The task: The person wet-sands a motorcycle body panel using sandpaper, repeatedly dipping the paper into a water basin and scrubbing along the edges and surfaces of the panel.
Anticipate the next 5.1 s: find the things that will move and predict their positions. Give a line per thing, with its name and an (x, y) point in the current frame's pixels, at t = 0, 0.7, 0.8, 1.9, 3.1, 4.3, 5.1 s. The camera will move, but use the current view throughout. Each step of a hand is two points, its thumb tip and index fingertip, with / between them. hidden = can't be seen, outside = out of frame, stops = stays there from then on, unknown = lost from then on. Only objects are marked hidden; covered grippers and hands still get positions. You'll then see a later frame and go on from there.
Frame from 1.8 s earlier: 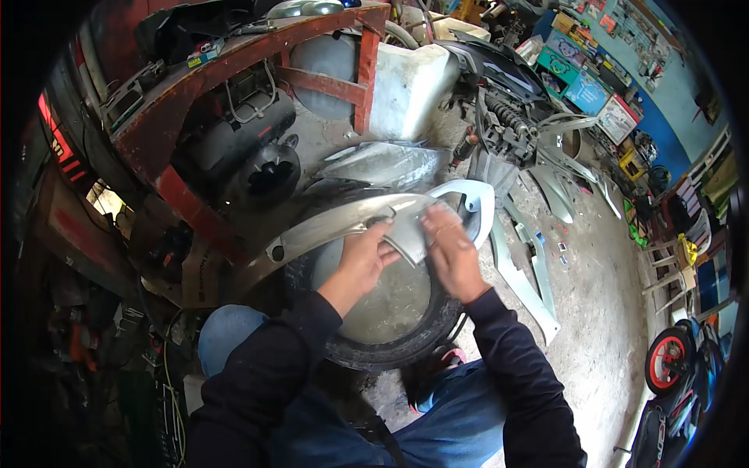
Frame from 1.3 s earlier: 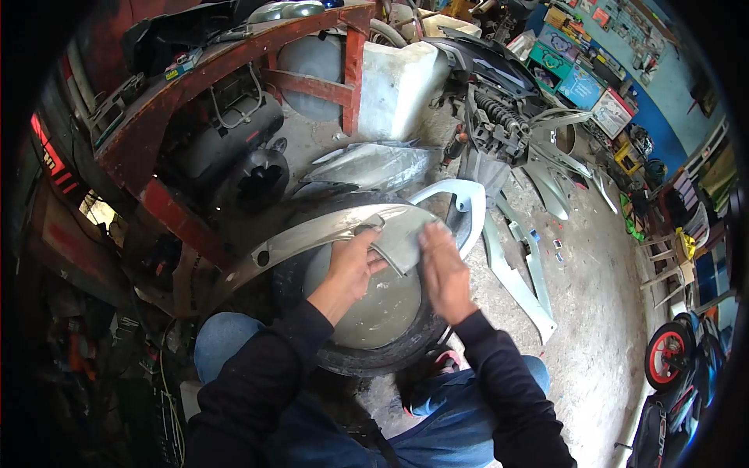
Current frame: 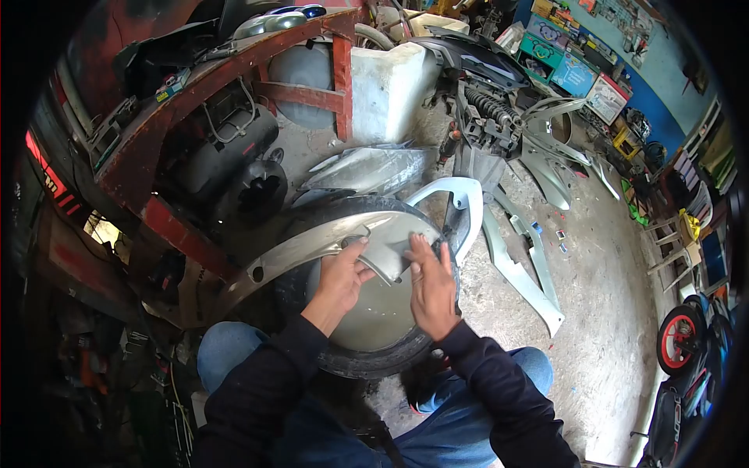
small gray sandpaper piece: (426, 247) (417, 241) (420, 228) (410, 239) (398, 245) (407, 246) (418, 230)
left hand: (367, 238)/(366, 232) (363, 235)/(363, 230) (364, 235)/(363, 230) (362, 233)/(363, 227) (355, 223)/(379, 234) (353, 217)/(377, 228) (355, 215)/(378, 227)
right hand: (421, 253)/(421, 227) (415, 253)/(411, 234) (418, 248)/(414, 233) (409, 256)/(401, 237) (408, 266)/(386, 247) (417, 277)/(389, 257) (422, 254)/(406, 232)

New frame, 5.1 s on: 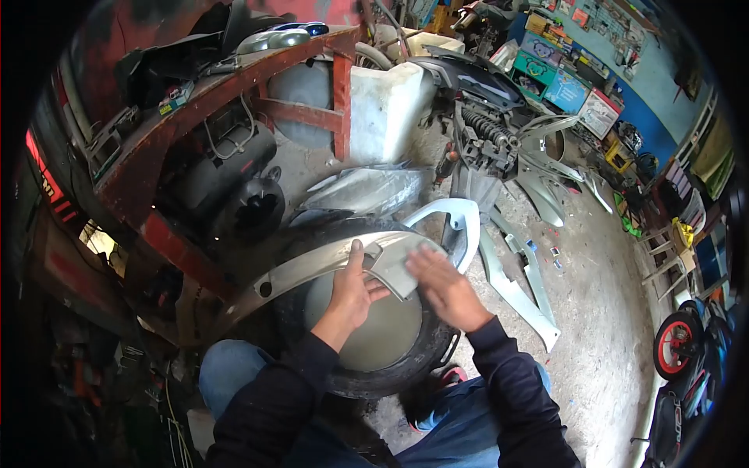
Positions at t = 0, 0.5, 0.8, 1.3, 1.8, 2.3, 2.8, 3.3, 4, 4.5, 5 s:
small gray sandpaper piece: (421, 254) (412, 267) (428, 252) (427, 239) (418, 230) (419, 233) (392, 250) (415, 261) (376, 259) (401, 269) (403, 272)
left hand: (359, 239)/(380, 250) (360, 242)/(383, 252) (361, 247)/(382, 256) (363, 250)/(380, 254) (366, 254)/(384, 257) (367, 254)/(386, 257) (354, 246)/(384, 253) (349, 245)/(377, 249) (352, 246)/(385, 248) (342, 239)/(379, 239) (339, 236)/(378, 236)
right hand: (425, 277)/(410, 255) (424, 279)/(412, 257) (428, 270)/(417, 248) (422, 260)/(415, 240) (413, 259)/(405, 238) (410, 254)/(406, 243) (408, 277)/(395, 258) (420, 298)/(401, 283) (402, 281)/(391, 267) (408, 276)/(397, 267) (414, 283)/(407, 278)

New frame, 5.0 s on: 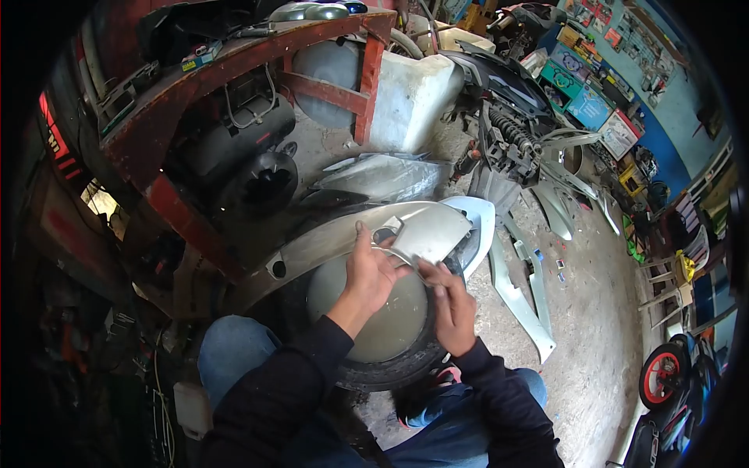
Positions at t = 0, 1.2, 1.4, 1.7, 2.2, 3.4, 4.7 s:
silver motorcycle body panel: (328, 241) (335, 249) (336, 250) stops
small gray sandpaper piece: (426, 267) (436, 224) (444, 219) (419, 238) (413, 240) (417, 244) (414, 248)
left hand: (362, 221)/(400, 226) (374, 233)/(408, 237) (374, 236)/(408, 239) (380, 244)/(414, 248) (383, 246)/(411, 249) (392, 252)/(412, 259) (390, 249)/(409, 257)
right hand: (436, 279)/(428, 273) (427, 257)/(420, 236) (430, 251)/(425, 231) (426, 250)/(423, 236) (427, 259)/(420, 240) (421, 262)/(415, 249) (423, 266)/(415, 248)

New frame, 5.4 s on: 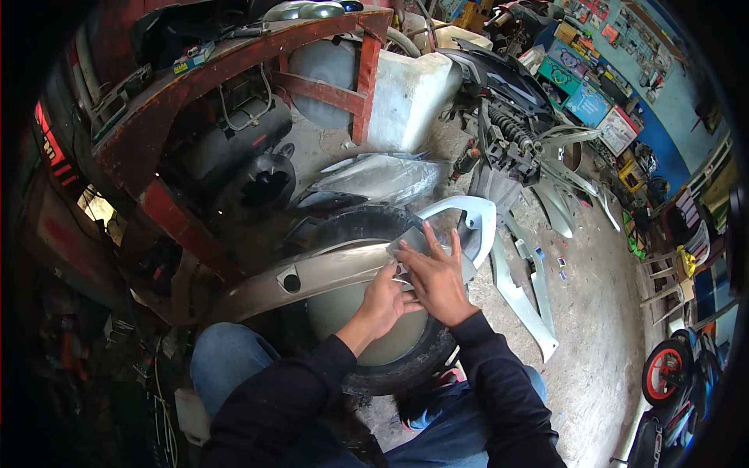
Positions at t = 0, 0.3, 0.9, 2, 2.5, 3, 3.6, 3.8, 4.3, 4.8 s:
silver motorcycle body panel: (338, 266) (338, 265) (339, 268) (342, 276) (342, 274) (338, 274) (340, 274) (338, 276) (335, 284) (333, 285)
small gray sandpaper piece: (408, 243) (409, 243) (432, 245) (411, 283) (416, 281) (402, 282) (404, 281) (407, 283) (404, 292) (403, 294)
left hand: (391, 255)/(415, 259) (376, 247)/(416, 258) (365, 242)/(423, 259) (373, 258)/(424, 265) (371, 256)/(425, 260) (368, 259)/(421, 265) (371, 261)/(420, 268) (366, 266)/(417, 269) (354, 280)/(407, 281) (352, 281)/(405, 283)
right hand: (416, 266)/(404, 252) (413, 273)/(402, 255) (432, 261)/(427, 250) (412, 294)/(405, 282) (419, 289)/(414, 276) (407, 290)/(401, 279) (411, 291)/(405, 279) (411, 295)/(405, 282) (402, 303)/(404, 287) (402, 305)/(402, 289)

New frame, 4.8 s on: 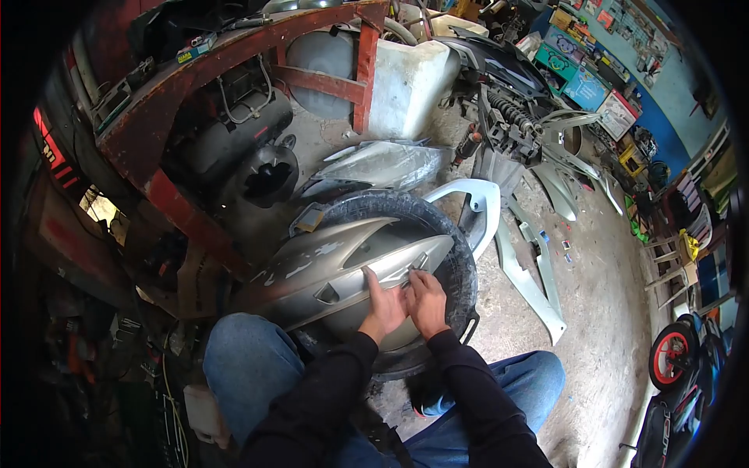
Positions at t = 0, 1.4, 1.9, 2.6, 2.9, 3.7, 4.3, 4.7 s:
small gray sandpaper piece: (412, 275) (415, 271) (451, 271) (452, 261) (453, 257) hidden hidden hidden
left hand: (361, 264)/(413, 265) (366, 260)/(415, 261) (414, 274)/(415, 267) (414, 289)/(417, 282) (417, 287)/(420, 281) (419, 288)/(422, 281) (431, 292)/(430, 284) (463, 283)/(463, 276)
right hand: (412, 286)/(412, 270) (420, 279)/(417, 267) (459, 269)/(453, 262) (392, 283)/(387, 265) (426, 267)/(422, 257) (465, 258)/(461, 247) (427, 276)/(439, 252) (458, 263)/(469, 240)

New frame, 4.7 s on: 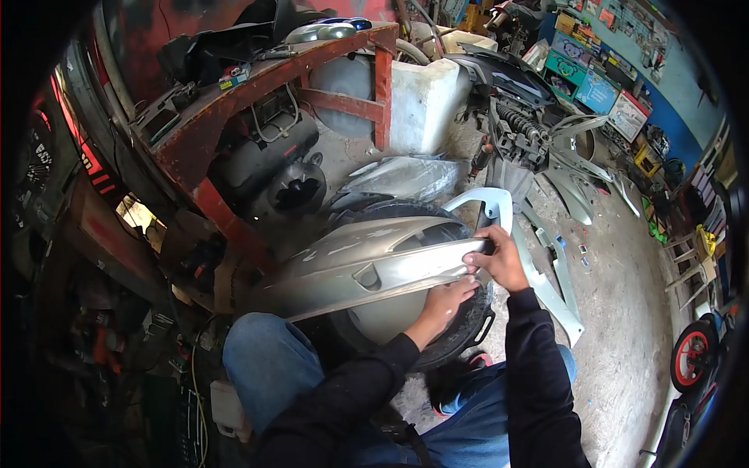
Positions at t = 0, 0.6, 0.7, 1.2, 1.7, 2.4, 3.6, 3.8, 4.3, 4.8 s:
silver motorcycle body panel: (369, 259) (405, 228) (411, 226) (435, 226) (477, 181) (423, 180) (420, 170) (416, 172) (411, 195) (420, 214)
small gray sandpaper piece: hidden hidden hidden hidden (598, 248) (464, 266) hidden hidden (430, 234) (426, 226)
left hand: (471, 275)/(472, 270) (516, 266)/(514, 261) (521, 264)/(520, 260) (549, 271)/(545, 266) (572, 265)/(569, 260) (392, 183)/(393, 197) (380, 176)/(389, 189) (374, 168)/(385, 179) (390, 177)/(387, 195) (406, 202)/(388, 209)
right hand: (467, 257)/(476, 237) (515, 243)/(525, 230) (521, 245)/(529, 232) (545, 250)/(555, 237) (577, 249)/(589, 240) (468, 279)/(467, 257) (401, 321)/(387, 295) (405, 345)/(388, 327) (446, 258)/(429, 239) (435, 258)/(422, 242)

